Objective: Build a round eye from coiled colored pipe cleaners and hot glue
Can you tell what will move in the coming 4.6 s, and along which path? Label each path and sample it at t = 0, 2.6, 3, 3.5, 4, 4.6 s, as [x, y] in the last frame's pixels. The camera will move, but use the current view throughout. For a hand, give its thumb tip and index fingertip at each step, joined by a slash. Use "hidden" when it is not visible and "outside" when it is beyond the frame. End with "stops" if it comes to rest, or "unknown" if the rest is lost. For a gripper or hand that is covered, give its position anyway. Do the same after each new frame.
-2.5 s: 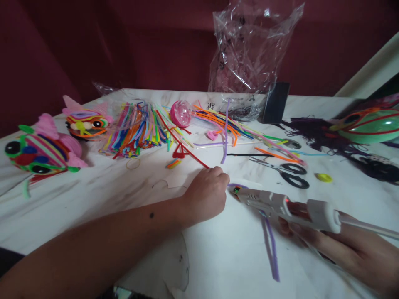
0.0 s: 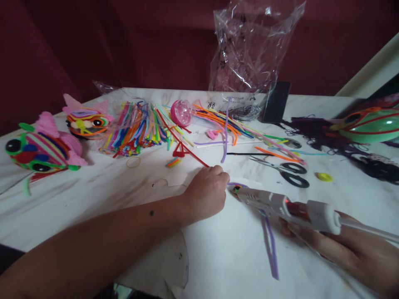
white hot glue gun: [288, 209] hidden [356, 206] stops
purple pipe cleaner: [269, 230] [265, 221] [266, 224] stops
left hand: [219, 187]/[224, 189] [224, 187]/[230, 192] [224, 187]/[230, 192] [222, 188]/[230, 193] stops

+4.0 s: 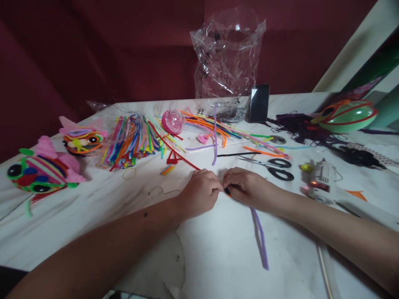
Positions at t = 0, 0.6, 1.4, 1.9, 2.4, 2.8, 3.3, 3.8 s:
left hand: [217, 189]/[224, 194] [212, 191]/[222, 196] [208, 192]/[217, 196] [211, 195]/[217, 202] [211, 195]/[218, 202] [210, 196]/[220, 201] [213, 193]/[223, 198] [213, 194]/[223, 199]
right hand: [232, 188]/[223, 193] [228, 188]/[223, 197] [231, 188]/[222, 195] [244, 165]/[231, 167] [241, 188]/[227, 188] [263, 192]/[255, 199] [255, 200]/[243, 201] [255, 198]/[245, 201]

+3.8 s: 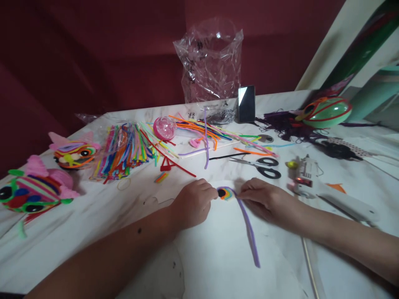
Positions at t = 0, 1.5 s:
left hand: [205, 199]/[216, 203] [212, 204]/[211, 210]
right hand: [245, 199]/[236, 203] [229, 200]/[215, 192]

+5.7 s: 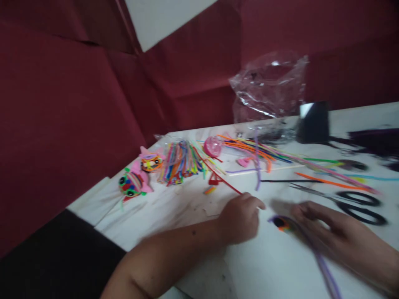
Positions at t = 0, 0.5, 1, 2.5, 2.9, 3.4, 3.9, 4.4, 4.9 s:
purple pipe cleaner: [313, 248] [325, 259] [331, 271] [308, 252] [307, 252] [286, 232] [294, 230] [301, 228] [300, 228]
left hand: [254, 211]/[264, 209] [260, 215]/[274, 214] [257, 216]/[269, 219] [260, 217]/[272, 221] [260, 217]/[272, 222] [283, 239]/[271, 222] [271, 221]/[268, 222] [271, 218]/[269, 221] [269, 220]/[271, 216]
right hand: [291, 210]/[297, 218] [307, 208]/[296, 210] [287, 224]/[267, 212] [302, 232]/[297, 237] [309, 242]/[298, 247] [291, 232]/[290, 235] [302, 232]/[297, 242] [304, 230]/[292, 221] [307, 225]/[290, 223]

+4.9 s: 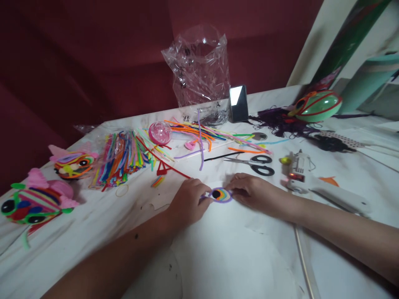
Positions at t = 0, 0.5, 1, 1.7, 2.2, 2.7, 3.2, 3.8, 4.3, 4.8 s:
left hand: [209, 198]/[210, 195] [210, 198]/[211, 205] [208, 201]/[209, 207] [207, 197]/[209, 196] stops
right hand: [234, 193]/[223, 195] [234, 194]/[224, 196] [230, 197]/[227, 196] [228, 198]/[225, 194] [235, 191]/[232, 195] [233, 205]/[222, 209] [235, 191]/[225, 192] [231, 197]/[223, 198] [232, 188]/[227, 190] [232, 188]/[228, 191]

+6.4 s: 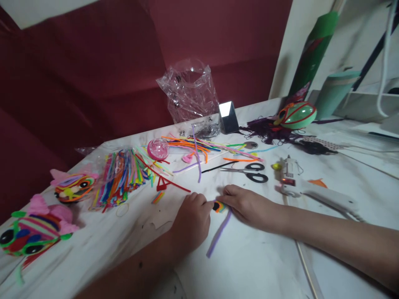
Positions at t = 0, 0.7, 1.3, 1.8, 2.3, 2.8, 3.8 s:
long red pipe cleaner: [168, 181] [168, 181] [168, 181] [167, 185] [270, 212] [294, 218] [227, 165]
left hand: [205, 210]/[213, 208] [202, 208]/[212, 206] [206, 214]/[218, 212] [182, 191]/[187, 194] [205, 213]/[211, 216] [209, 208]/[212, 210] [189, 188]/[189, 181]
right hand: [228, 205]/[221, 209] [228, 207]/[216, 205] [227, 208]/[216, 207] [227, 209]/[216, 206] [239, 211]/[224, 200] [238, 214]/[243, 221] [236, 161]/[236, 166]

